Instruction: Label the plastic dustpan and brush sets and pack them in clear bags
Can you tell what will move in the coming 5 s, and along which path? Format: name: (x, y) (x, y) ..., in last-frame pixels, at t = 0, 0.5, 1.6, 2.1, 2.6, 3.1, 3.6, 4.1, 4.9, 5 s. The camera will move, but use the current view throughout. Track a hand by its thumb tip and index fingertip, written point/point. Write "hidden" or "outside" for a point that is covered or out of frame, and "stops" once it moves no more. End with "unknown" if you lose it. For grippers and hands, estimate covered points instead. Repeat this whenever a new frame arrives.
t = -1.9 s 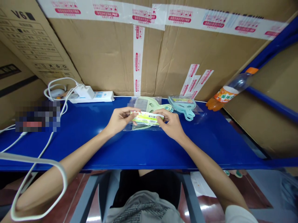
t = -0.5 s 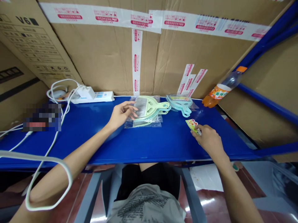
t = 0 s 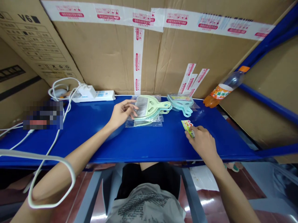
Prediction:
green dustpan and brush set: (150, 107) (147, 107) (148, 109) (134, 99) (111, 120) (115, 122) stops
blue dustpan and brush set: hidden (151, 112) (151, 112) (151, 112) (151, 112) (151, 112) (151, 112) (147, 109) (142, 100) (139, 99)
clear plastic bag: (144, 108) (144, 109) (142, 117) (164, 97) (166, 90) (156, 103) (148, 106) (149, 107) (152, 88) (155, 86)
clear plastic bag: hidden hidden hidden (144, 112) (144, 112) (144, 112) (144, 112) (145, 112) (149, 96) (153, 94)
left hand: (137, 107)/(137, 103) (130, 108)/(130, 105) (134, 107)/(131, 107) (116, 96)/(115, 98) (104, 113)/(104, 107) (119, 103)/(122, 103) (131, 114)/(135, 114) (131, 111)/(133, 111) (126, 101)/(124, 100) (123, 99)/(121, 99)
right hand: (187, 131)/(190, 131) (165, 102)/(167, 104) (161, 100)/(159, 110) (183, 90)/(182, 96) (185, 89)/(185, 94) (167, 95)/(166, 96) (154, 99)/(155, 99) (153, 103)/(153, 101) (156, 84)/(158, 84) (159, 82)/(160, 81)

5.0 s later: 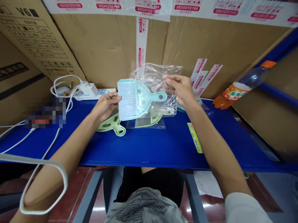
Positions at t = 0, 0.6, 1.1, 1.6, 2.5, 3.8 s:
blue dustpan and brush set: (137, 99) (118, 110) (106, 118) (110, 121) stops
green brush with grey bristles: (149, 120) (149, 120) (149, 120) (151, 107) (150, 104) (133, 84)
green dustpan: (153, 121) (153, 121) (153, 121) (155, 108) (155, 104) (138, 77)
clear plastic bag: (158, 84) (154, 108) (150, 115) (147, 110) (147, 107) (147, 118)
clear plastic bag: (155, 93) (154, 112) (150, 117) (147, 112) (148, 109) (150, 118)
clear plastic bag: (147, 123) (147, 123) (147, 123) (146, 108) (145, 102) (124, 81)
right hand: (163, 79)/(165, 78) (159, 97)/(163, 91) (157, 106)/(160, 104) (155, 95)/(157, 94) (156, 88)/(158, 89) (151, 96)/(151, 95)

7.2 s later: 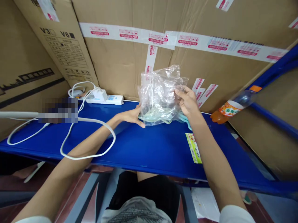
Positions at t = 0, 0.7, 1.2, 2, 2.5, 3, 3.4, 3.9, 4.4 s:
green brush with grey bristles: (156, 114) (156, 114) (156, 114) (156, 114) (156, 114) (156, 114) (156, 114) (156, 114) (150, 108)
green dustpan: (157, 116) (157, 116) (157, 116) (157, 116) (157, 116) (157, 116) (157, 116) (157, 116) (153, 111)
clear plastic bag: (161, 94) (155, 98) (153, 111) (153, 116) (150, 122) (107, 117) (107, 117) (102, 117) (103, 117)
left hand: (141, 129)/(151, 104) (144, 111)/(140, 103) (146, 119)/(144, 101) (149, 115)/(145, 110) (145, 111)/(141, 109) (112, 111)/(102, 112) (107, 105)/(98, 99) (122, 116)/(115, 110) (117, 119)/(117, 108)
right hand: (174, 90)/(177, 88) (167, 112)/(173, 101) (160, 117)/(165, 107) (162, 114)/(165, 114) (163, 112)/(170, 103) (167, 114)/(165, 108) (165, 119)/(163, 107) (165, 122)/(163, 115) (163, 123)/(162, 117)

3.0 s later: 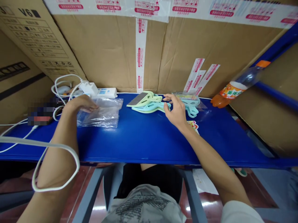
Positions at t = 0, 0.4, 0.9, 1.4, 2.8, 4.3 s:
green dustpan and brush set: (148, 111) (148, 111) (148, 112) (148, 111) (152, 113) (151, 119)
blue dustpan and brush set: (151, 107) (151, 107) (149, 108) (149, 107) (152, 109) (151, 117)
green brush with grey bristles: (143, 99) (143, 99) (143, 99) (146, 98) (151, 101) (144, 102)
green dustpan: (148, 102) (148, 102) (148, 102) (150, 102) (152, 105) (147, 109)
clear plastic bag: (101, 113) (101, 113) (95, 113) (97, 113) (90, 111) (90, 111)
left hand: (105, 106)/(95, 107) (98, 99)/(88, 94) (117, 110)/(109, 104) (112, 114)/(111, 102) (141, 110)/(142, 104) (143, 115)/(142, 117)
right hand: (165, 103)/(162, 96) (163, 109)/(160, 96) (163, 112)/(160, 105) (162, 113)/(160, 107) (164, 118)/(162, 114) (148, 120)/(144, 107)

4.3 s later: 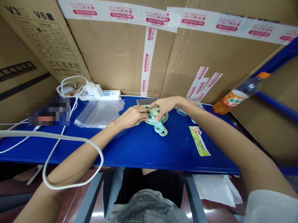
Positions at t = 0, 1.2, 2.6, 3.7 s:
blue dustpan and brush set: (156, 121) (156, 120) (156, 120) (138, 97)
green brush with grey bristles: (151, 107) (150, 100) (181, 99) (154, 117)
green dustpan: (153, 113) (151, 111) (157, 111) (140, 91)
left hand: (149, 119)/(146, 121) (146, 112)/(148, 106) (159, 138)/(163, 128) (130, 98)/(135, 94)
right hand: (154, 125)/(148, 111) (155, 125)/(150, 108) (175, 121)/(175, 103) (161, 143)/(155, 126)

